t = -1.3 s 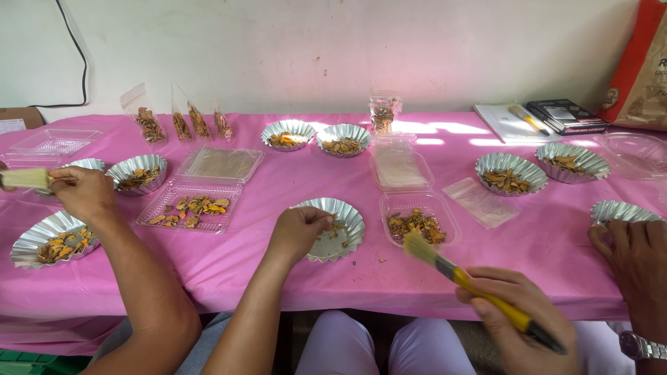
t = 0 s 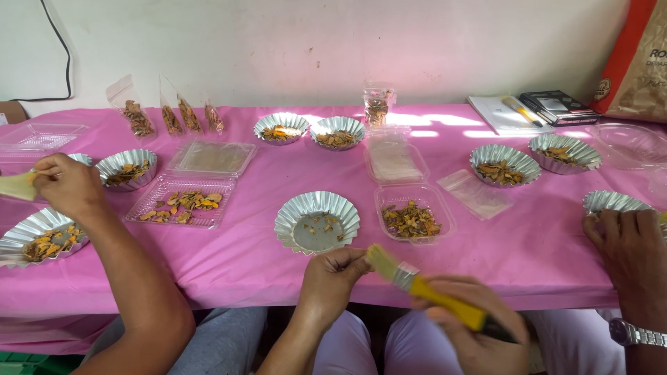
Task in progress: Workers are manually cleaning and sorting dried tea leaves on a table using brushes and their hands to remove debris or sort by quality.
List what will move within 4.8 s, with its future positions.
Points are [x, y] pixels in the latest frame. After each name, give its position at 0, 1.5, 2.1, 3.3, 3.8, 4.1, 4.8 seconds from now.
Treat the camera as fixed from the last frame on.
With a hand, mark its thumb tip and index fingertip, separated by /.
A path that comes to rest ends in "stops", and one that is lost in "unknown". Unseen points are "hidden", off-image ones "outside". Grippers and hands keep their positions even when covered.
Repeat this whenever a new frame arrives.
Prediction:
yellow-handled paintbrush: [438, 295] [425, 301] [484, 310] [456, 315] [522, 297] [526, 300] [498, 300]
dried leaf piece: [368, 261] [411, 289] [390, 275] [382, 273] hidden hidden hidden
left hand: [371, 257]/[375, 261] [409, 294]/[409, 285] [387, 276]/[388, 273] [381, 272]/[386, 271] [414, 205]/[408, 214] [319, 209]/[337, 201] [330, 216]/[333, 221]
right hand: [434, 306]/[439, 285] [422, 286]/[416, 292] [481, 306]/[466, 295] [452, 316]/[443, 314] [530, 298]/[511, 281] [532, 297]/[513, 284] [505, 297]/[485, 286]

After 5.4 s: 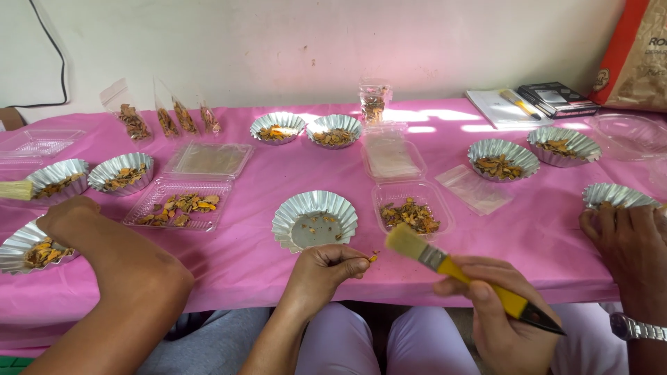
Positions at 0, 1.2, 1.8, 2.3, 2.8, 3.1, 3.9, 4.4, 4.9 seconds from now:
yellow-handled paintbrush: [467, 278] [416, 296] [425, 296] [429, 295] [470, 316] [455, 323] [411, 312] [418, 319] [460, 299]
dried leaf piece: [373, 257] [392, 268] [398, 278] [389, 278] [375, 271] [373, 271] [392, 284] [407, 294] [390, 283]
left hand: [367, 263]/[370, 262] [385, 275]/[391, 267] [399, 291]/[403, 283] [389, 285]/[392, 280] [373, 275]/[376, 270] [372, 276]/[375, 270] [395, 289]/[396, 290] [404, 298]/[405, 296] [383, 287]/[386, 286]
right hand: [474, 283]/[461, 271] [404, 288]/[398, 284] [403, 288]/[402, 287] [415, 295]/[412, 282] [461, 307]/[448, 326] [445, 311]/[438, 333] [402, 296]/[399, 302] [411, 294]/[406, 303] [450, 295]/[441, 287]

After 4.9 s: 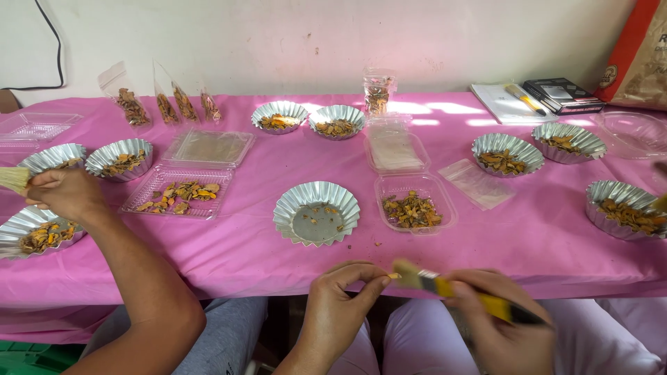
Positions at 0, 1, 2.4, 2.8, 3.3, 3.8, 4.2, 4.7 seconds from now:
yellow-handled paintbrush: [466, 293] [456, 310] [514, 294] [514, 293] [435, 251] [451, 265] [448, 274] [400, 289]
dried leaf piece: hidden hidden hidden hidden hidden [362, 233] [370, 241] [389, 262]
left hand: [387, 279]/[390, 278] [381, 276]/[383, 275] [311, 211]/[316, 214] [315, 206]/[320, 211] [357, 237]/[362, 233] [360, 236]/[363, 234] [364, 242]/[369, 241] [379, 260]/[384, 257]
right hand: [456, 288]/[446, 280] [444, 302]/[439, 304] [507, 277]/[491, 284] [508, 278]/[492, 277] [432, 255]/[425, 245] [444, 265]/[439, 259] [442, 274]/[436, 267] [400, 266]/[389, 271]

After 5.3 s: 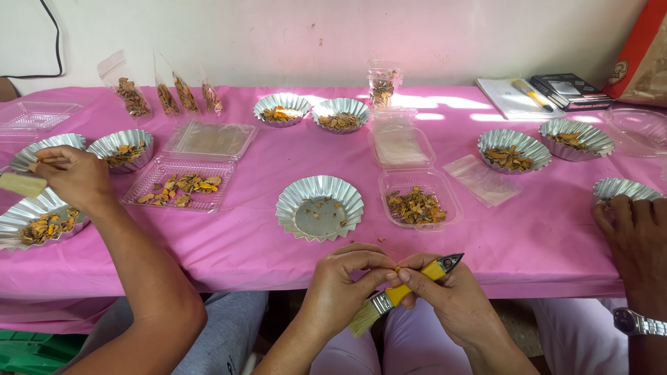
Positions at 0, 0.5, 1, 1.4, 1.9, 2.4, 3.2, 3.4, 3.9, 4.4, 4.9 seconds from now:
yellow-handled paintbrush: [406, 291] [404, 296] [499, 288] [446, 305] [482, 301] [544, 304] [516, 289] [481, 283] [477, 306] [446, 298] [420, 305]
dried leaf piece: [397, 269] [395, 274] [376, 264] [368, 261] [383, 247] hidden hidden hidden hidden hidden hidden
dried leaf piece: hidden hidden hidden hidden hidden hidden hidden [371, 226] [379, 238] [386, 245] [412, 275]
left hand: [398, 274]/[397, 271] [394, 277]/[395, 272] [374, 268]/[376, 262] [368, 264]/[368, 258] [385, 248]/[385, 247] [388, 190]/[391, 191] [346, 201]/[350, 205] [368, 229]/[371, 227] [377, 242]/[380, 240] [384, 251]/[387, 247] [401, 276]/[409, 274]
right hand: [401, 272]/[393, 276] [405, 273]/[395, 277] [501, 283]/[484, 272] [437, 310]/[426, 298] [470, 292]/[456, 290] [534, 288]/[517, 281] [515, 282]/[498, 271] [482, 281]/[468, 270] [470, 289]/[457, 310] [438, 282]/[429, 280] [414, 280]/[408, 284]

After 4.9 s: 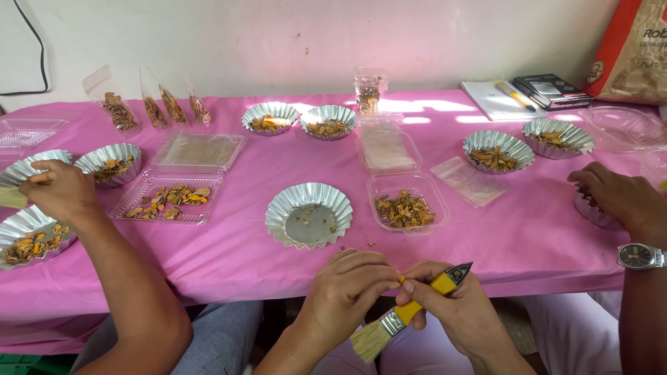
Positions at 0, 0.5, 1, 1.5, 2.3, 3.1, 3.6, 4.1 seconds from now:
yellow-handled paintbrush: [412, 308] [417, 306] [473, 304] [512, 301] [501, 298] [456, 274] [449, 295] [429, 288]
dried leaf piece: [401, 278] [391, 280] [372, 266] [405, 202] hidden hidden hidden hidden
dried leaf piece: hidden hidden hidden hidden hidden [361, 233] [369, 241] [375, 247]
left hand: [390, 280]/[398, 278] [389, 282]/[390, 282] [369, 266]/[372, 264] [401, 199]/[400, 205] [291, 224]/[295, 220] [357, 237]/[361, 235] [366, 245]/[371, 245] [374, 251]/[376, 248]
right hand: [404, 283]/[399, 288] [411, 284]/[404, 282] [463, 294]/[449, 290] [501, 281]/[485, 284] [491, 276]/[475, 279] [459, 269]/[448, 270] [435, 285]/[432, 288] [414, 274]/[411, 285]

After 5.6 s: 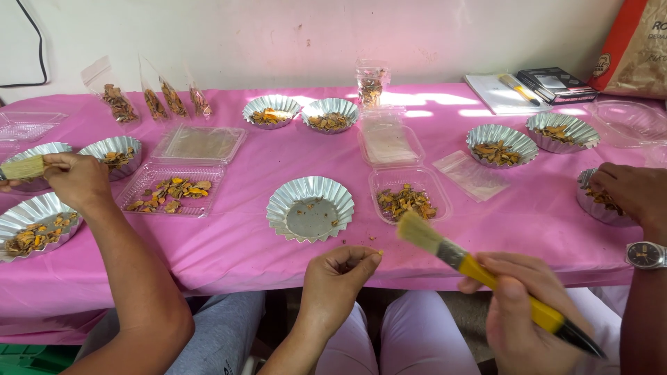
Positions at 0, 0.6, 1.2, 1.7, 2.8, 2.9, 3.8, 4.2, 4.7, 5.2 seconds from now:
yellow-handled paintbrush: [494, 281] [513, 276] [532, 279] [507, 274] [441, 262] [442, 263] [417, 283] [411, 294] [413, 288] [415, 285]
fluted metal tin: [310, 208] [310, 208] [310, 208] [313, 207] [307, 224] stops
dried leaf piece: hidden hidden hidden hidden [369, 223] [366, 215] [388, 240] [393, 248] [399, 258] [398, 262]
left hand: [379, 258]/[382, 259] [399, 234]/[395, 238] [301, 200]/[311, 200] [300, 205]/[303, 209] [364, 223]/[371, 224] [362, 218]/[367, 219] [381, 242]/[387, 242] [392, 257]/[400, 260] [394, 259]/[396, 255] [394, 263]/[396, 267]
right hand: [497, 271]/[474, 261] [520, 263]/[504, 264] [541, 261]/[523, 264] [513, 261]/[499, 264] [434, 250]/[424, 261] [438, 251]/[429, 264] [410, 254]/[405, 264] [409, 260]/[403, 264] [407, 260]/[398, 265] [403, 266]/[396, 273]

